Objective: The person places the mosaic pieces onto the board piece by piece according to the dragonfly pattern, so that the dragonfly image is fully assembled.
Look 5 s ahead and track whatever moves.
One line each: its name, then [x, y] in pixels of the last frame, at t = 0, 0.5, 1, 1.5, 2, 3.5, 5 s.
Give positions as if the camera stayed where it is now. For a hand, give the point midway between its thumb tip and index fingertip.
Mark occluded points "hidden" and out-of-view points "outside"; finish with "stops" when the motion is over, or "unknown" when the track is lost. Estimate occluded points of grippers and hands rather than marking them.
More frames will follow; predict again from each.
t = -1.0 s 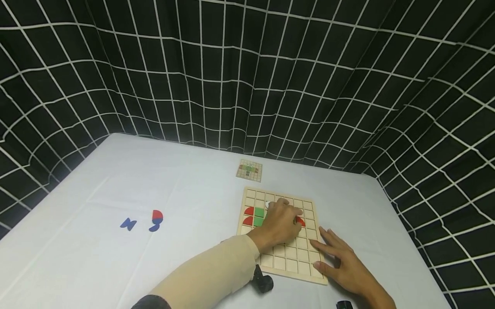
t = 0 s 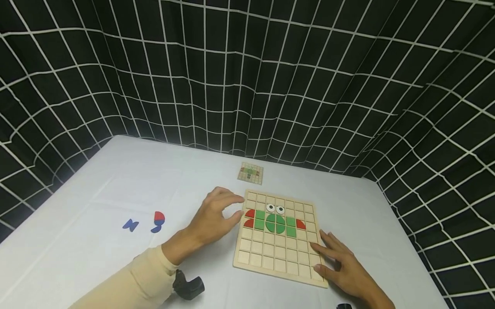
red quarter-circle mosaic piece: [159, 216] [159, 216] [159, 216] [160, 213] [161, 212] [217, 205] [302, 229]
left hand: [249, 207] [192, 202] [160, 205] [162, 211] [163, 211] [219, 204] [307, 227]

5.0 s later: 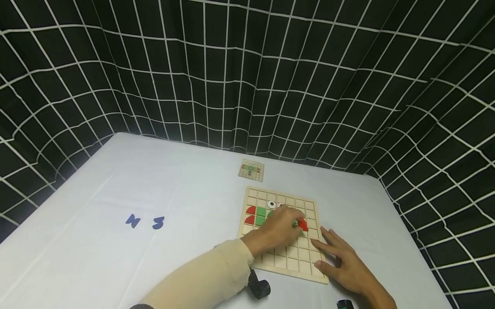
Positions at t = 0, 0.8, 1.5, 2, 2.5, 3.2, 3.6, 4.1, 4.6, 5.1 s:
left hand: [308, 224] [308, 229] [309, 230] [273, 216] [221, 204] [158, 199] [162, 210] [166, 214] [172, 218] [167, 216]

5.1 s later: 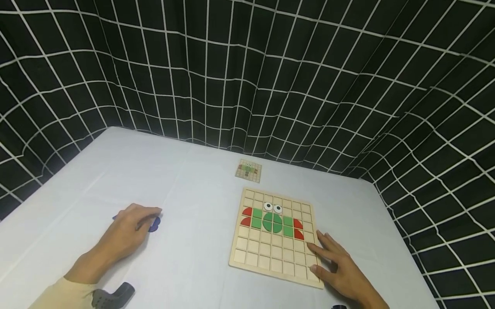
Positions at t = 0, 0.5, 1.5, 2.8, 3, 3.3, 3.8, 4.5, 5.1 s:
blue semicircle mosaic piece: [157, 221] [160, 214] [168, 214] [258, 226] [269, 229] [277, 234] [275, 239] stops
left hand: [161, 215] [166, 216] [172, 215] [265, 226] [276, 229] [284, 236] [284, 239] [282, 240] [280, 245]

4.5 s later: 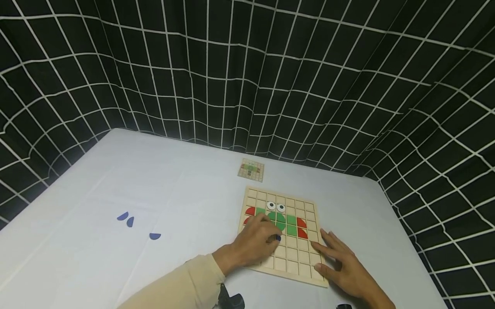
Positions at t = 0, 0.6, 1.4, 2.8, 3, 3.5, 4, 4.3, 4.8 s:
blue semicircle mosaic piece: [155, 236] [155, 236] [155, 236] [155, 236] [155, 236] [165, 227] [164, 226] [166, 228] [180, 219]
left hand: [286, 239] [284, 244] [262, 226] [173, 224] [173, 229] [176, 227] [176, 224] [177, 226] [190, 219]

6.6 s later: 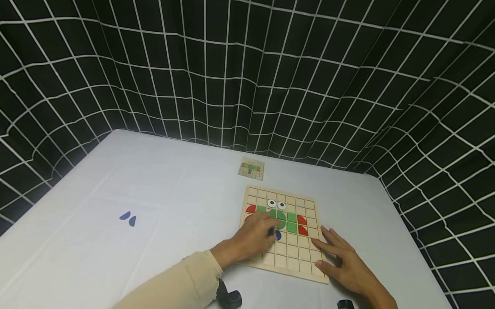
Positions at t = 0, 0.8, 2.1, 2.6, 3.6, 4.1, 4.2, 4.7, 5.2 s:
blue semicircle mosaic piece: [125, 215] [125, 215] [125, 215] [125, 215] [125, 215] [130, 214] [129, 213] [132, 208] [132, 202]
left hand: [284, 232] [284, 233] [223, 210] [174, 202] [127, 212] [129, 211] [132, 211] [134, 209] [136, 202]

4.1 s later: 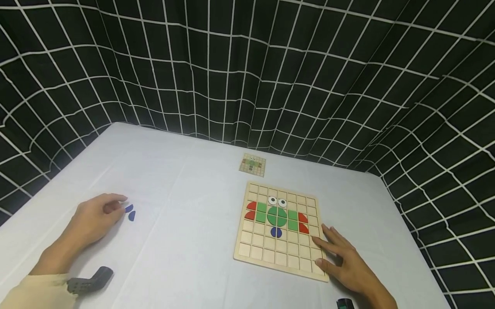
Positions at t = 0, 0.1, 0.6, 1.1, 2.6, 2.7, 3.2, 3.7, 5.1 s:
blue semicircle mosaic piece: [129, 209] [129, 207] [131, 202] [132, 196] [268, 233] [271, 234] [279, 243] hidden [279, 244]
left hand: [129, 205] [131, 205] [133, 203] [135, 196] [274, 233] [277, 235] [286, 244] [286, 248] [196, 216]

